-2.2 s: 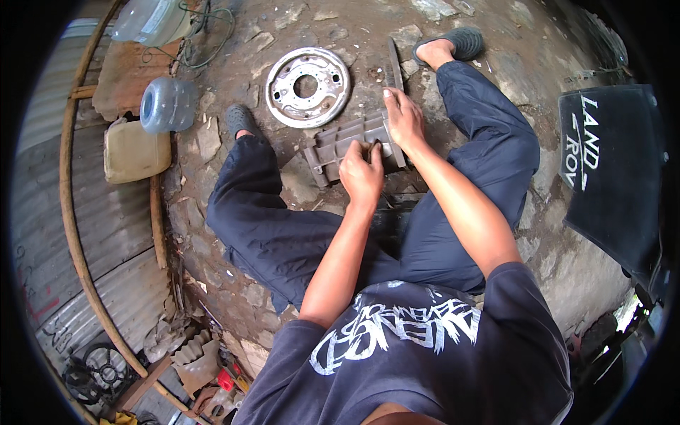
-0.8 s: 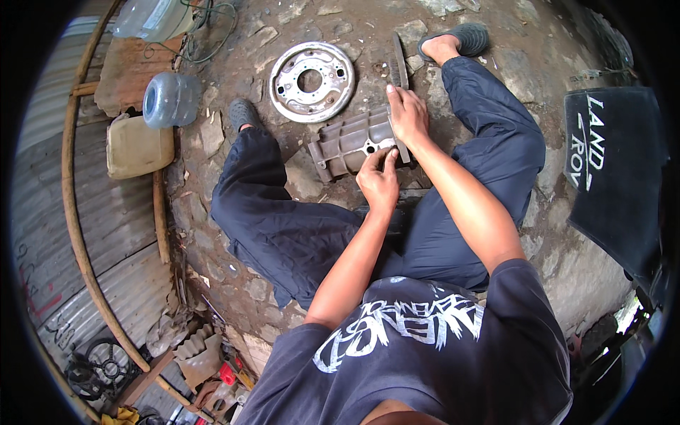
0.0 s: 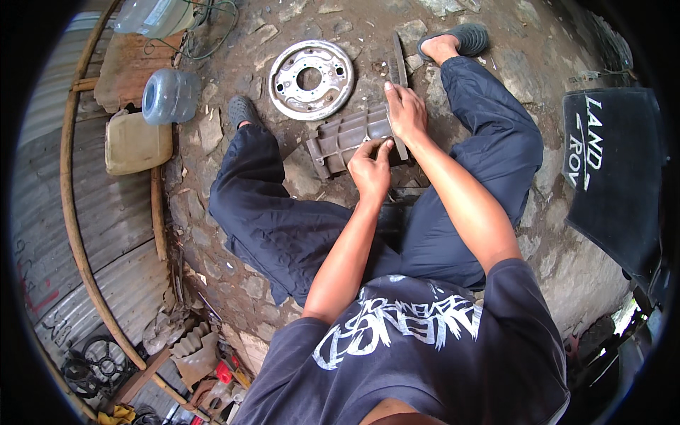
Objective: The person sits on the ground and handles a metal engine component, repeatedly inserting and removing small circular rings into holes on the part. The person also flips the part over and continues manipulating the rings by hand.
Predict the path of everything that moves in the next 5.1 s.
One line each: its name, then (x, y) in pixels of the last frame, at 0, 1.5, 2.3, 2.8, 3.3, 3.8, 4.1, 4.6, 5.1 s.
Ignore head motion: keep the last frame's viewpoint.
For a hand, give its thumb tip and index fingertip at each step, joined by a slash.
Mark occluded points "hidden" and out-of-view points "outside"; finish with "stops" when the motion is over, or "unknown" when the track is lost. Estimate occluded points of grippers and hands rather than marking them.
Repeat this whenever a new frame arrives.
ribbed metal engine housing: (356, 140) (357, 146) (344, 153) (338, 159) (334, 160) (323, 175) stops
small dark ring: (385, 140) (390, 143) (387, 143) (387, 134) (391, 136) (374, 106) (346, 97) (341, 101) (366, 143)
left hand: (388, 142)/(382, 142) (391, 144)/(384, 143) (393, 144)/(387, 140) (392, 138)/(388, 135) (394, 140)/(389, 137) (376, 113)/(368, 107) (341, 103)/(341, 96) (323, 105)/(327, 96) (349, 154)/(354, 134)
right hand: (388, 84)/(389, 88) (384, 88)/(386, 89) (384, 89)/(388, 92) (386, 88)/(389, 90) (388, 91)/(391, 92) (405, 84)/(395, 81) (369, 104)/(363, 91) (355, 114)/(355, 89) (373, 132)/(362, 122)

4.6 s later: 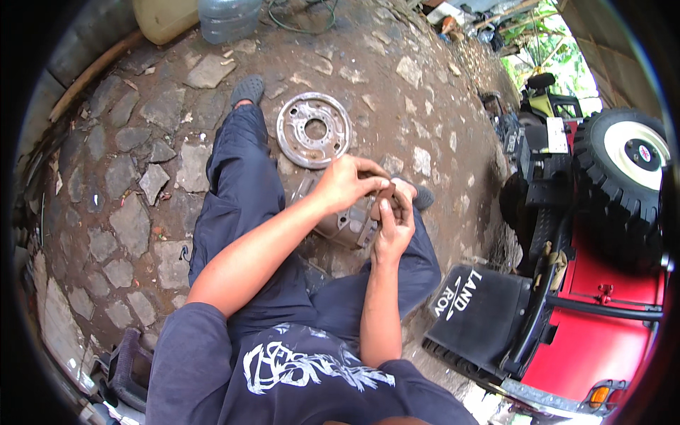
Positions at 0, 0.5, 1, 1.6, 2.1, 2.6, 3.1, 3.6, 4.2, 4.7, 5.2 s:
ribbed metal engine housing: (340, 220) (340, 220) (338, 219) (337, 215) (337, 216) (338, 217) (337, 213) (339, 217) (323, 208) stops
small dark ring: (387, 189) (390, 225) (356, 214) (359, 205) (357, 214) (356, 207) (355, 197) (346, 197) (334, 198) (329, 196) hidden
left hand: (385, 184)/(382, 179) (383, 224)/(391, 216) (331, 221)/(338, 188) (322, 227)/(333, 192) (322, 226)/(333, 194) (322, 228)/(334, 193) (318, 224)/(337, 184) (315, 229)/(319, 190) (289, 175)/(284, 173) (301, 182)/(295, 178) (303, 180)/(296, 176)
right hand: (384, 202)/(392, 189) (400, 223)/(389, 211) (358, 216)/(360, 207) (360, 211)/(361, 203) (356, 215)/(358, 207) (354, 212)/(357, 202) (354, 201)/(359, 191) (382, 220)/(383, 209) (330, 202)/(336, 193) stops

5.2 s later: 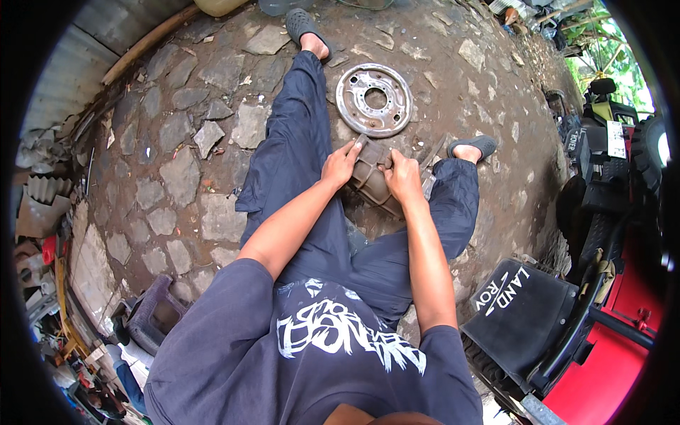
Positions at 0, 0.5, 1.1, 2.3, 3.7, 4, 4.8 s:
small dark ring: hidden hidden (377, 173) (370, 158) hidden hidden hidden
left hand: (359, 145)/(352, 142) (359, 146)/(349, 144) (374, 171)/(372, 166) (372, 160)/(373, 153) stops
right hand: (383, 166)/(392, 163) (383, 168)/(393, 166) (378, 177)/(397, 175) (422, 155)/(429, 151) (435, 157)/(439, 151) (431, 159)/(435, 155) (427, 156)/(419, 157)

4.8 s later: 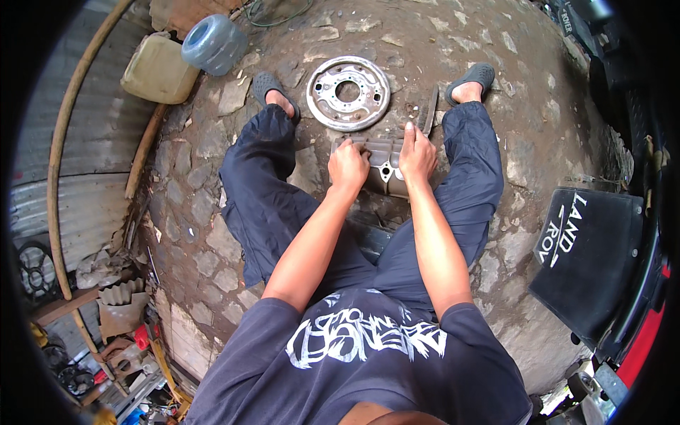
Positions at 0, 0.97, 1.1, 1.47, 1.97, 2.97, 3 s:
left hand: (367, 154)/(363, 150) (377, 162)/(371, 158) (381, 154)/(375, 149) (385, 163)/(380, 155) (388, 161)/(381, 157) stops
right hand: (409, 124)/(407, 126) (407, 123)/(417, 112) (406, 125)/(413, 115) (407, 126)/(409, 122) stops

